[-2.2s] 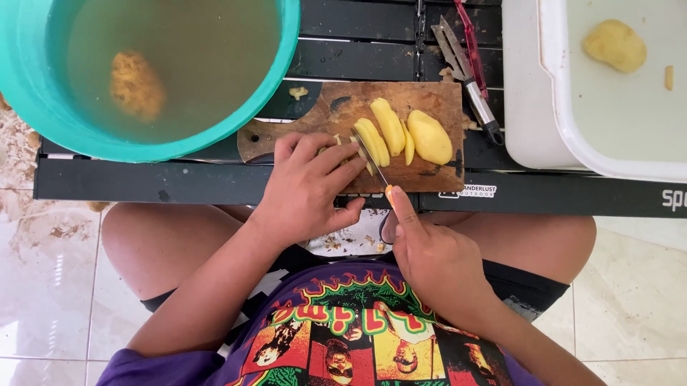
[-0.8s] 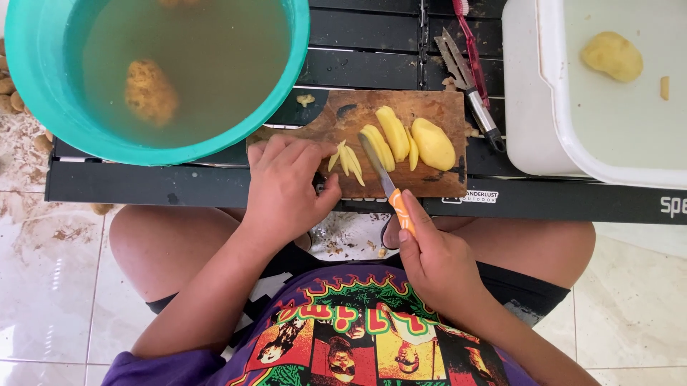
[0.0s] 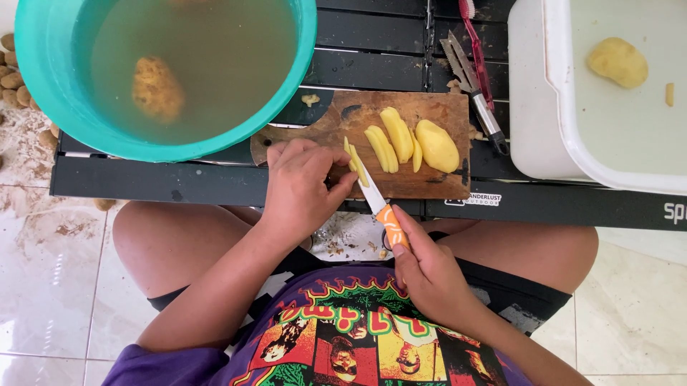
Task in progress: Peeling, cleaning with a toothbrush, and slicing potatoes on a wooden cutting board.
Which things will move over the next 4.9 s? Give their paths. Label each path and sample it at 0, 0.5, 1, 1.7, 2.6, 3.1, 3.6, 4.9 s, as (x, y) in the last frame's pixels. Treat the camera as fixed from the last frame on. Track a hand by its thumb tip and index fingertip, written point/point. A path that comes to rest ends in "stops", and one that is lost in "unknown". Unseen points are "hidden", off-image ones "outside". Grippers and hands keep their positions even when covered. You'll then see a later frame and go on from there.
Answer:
orange-handled knife: (381, 210) (388, 197) (392, 197) (421, 188) (667, 154) (672, 150) (481, 164) (389, 189)
bunch of thin potato strips: (355, 162) (362, 150) (366, 149) (397, 136) (610, 160) stops
left hand: (348, 176)/(345, 162) (353, 165)/(351, 161) (361, 166)/(363, 160) (351, 171)/(352, 157) (413, 143)/(417, 134) (461, 99)/(479, 74) (360, 159)/(367, 147) (361, 170)/(355, 154)
right hand: (400, 251)/(395, 209) (414, 231)/(401, 197) (418, 231)/(406, 194) (451, 231)/(439, 188) (672, 212)/outside (668, 217)/outside (499, 217)/(507, 177) (399, 234)/(408, 194)

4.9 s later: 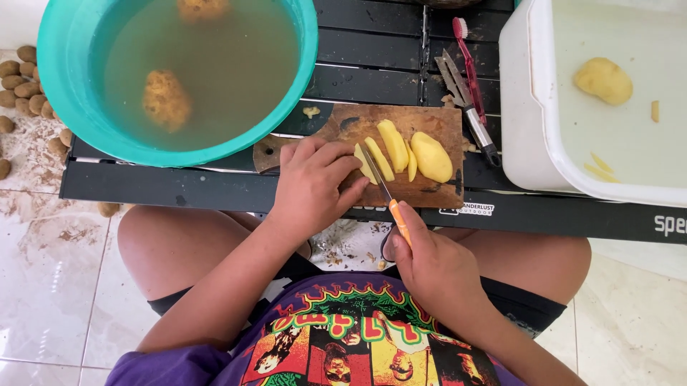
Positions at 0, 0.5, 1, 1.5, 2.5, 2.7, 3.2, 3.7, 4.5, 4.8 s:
orange-handled knife: (389, 198) (385, 197) (383, 200) (382, 198) (381, 202) (381, 202) (381, 201) (378, 200) (441, 223) (455, 209)
peeled potato slice: (364, 163) (364, 165) (363, 168) (363, 167) (363, 168) (363, 169) (364, 171) (364, 172) (363, 177) (375, 154)
left hand: (362, 179)/(356, 164) (360, 179)/(356, 163) (360, 181)/(357, 163) (361, 181)/(358, 165) (362, 182)/(358, 165) (362, 183)/(358, 166) (363, 185)/(363, 157) (363, 187)/(364, 156) (359, 180)/(354, 169) (369, 157)/(370, 148)
right hand: (398, 243)/(407, 204) (397, 241)/(397, 200) (395, 241)/(394, 201) (394, 243)/(393, 202) (393, 245)/(394, 205) (394, 245)/(394, 205) (393, 247)/(394, 205) (391, 245)/(391, 201) (458, 268)/(458, 228) (464, 253)/(471, 211)

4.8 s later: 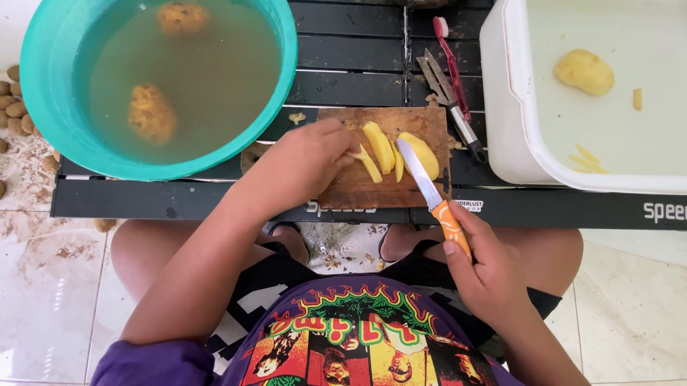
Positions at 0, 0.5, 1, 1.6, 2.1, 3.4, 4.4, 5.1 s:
orange-handled knife: (438, 206) (428, 206) (422, 206) (418, 195) (409, 203) (373, 200) (370, 202) (377, 200)
peeled potato slice: (355, 155) (611, 33) (546, 99) hidden hidden hidden hidden hidden
peeled potato slice: (369, 165) (369, 165) (369, 165) (369, 157) (365, 154) (349, 169) stops
left hand: (348, 159)/(349, 150) (601, 48)/(612, 30) (538, 38)/outside (350, 165)/(357, 150) (360, 178)/(351, 153) (350, 184)/(342, 160) (354, 184)/(344, 156) (351, 180)/(339, 168)
right hand: (448, 249)/(454, 207) (444, 246)/(444, 205) (438, 247)/(437, 205) (431, 239)/(435, 198) (424, 243)/(425, 203) (390, 240)/(385, 201) (385, 239)/(377, 201) (393, 233)/(389, 195)

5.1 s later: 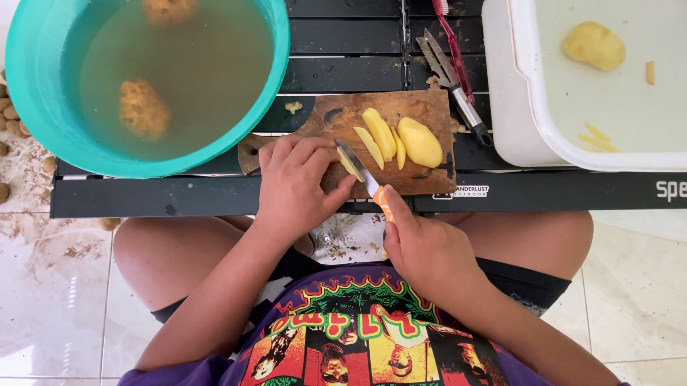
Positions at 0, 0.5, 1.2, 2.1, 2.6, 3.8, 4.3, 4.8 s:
orange-handled knife: (377, 193) (387, 195) (379, 194) (625, 133) (493, 164) (381, 165) (385, 178) (373, 188)
peeled potato slice: (349, 163) (348, 163) (349, 159) (557, 102) stops
tapered potato strip: (370, 147) (370, 147) (370, 147) (370, 147) (373, 154) (348, 170) (345, 159) (347, 160)
left hand: (350, 172)/(337, 160) (348, 172)/(336, 163) (354, 172)/(341, 149) (349, 176)/(332, 134) (363, 155)/(371, 134) (340, 170)/(340, 167) (345, 169)/(335, 156) (347, 169)/(340, 157)
right hand: (393, 227)/(389, 188) (410, 226)/(403, 190) (403, 220)/(390, 192) (628, 185)/(653, 145) (514, 210)/(525, 178) (399, 183)/(392, 179) (398, 212)/(397, 182) (385, 226)/(385, 191)

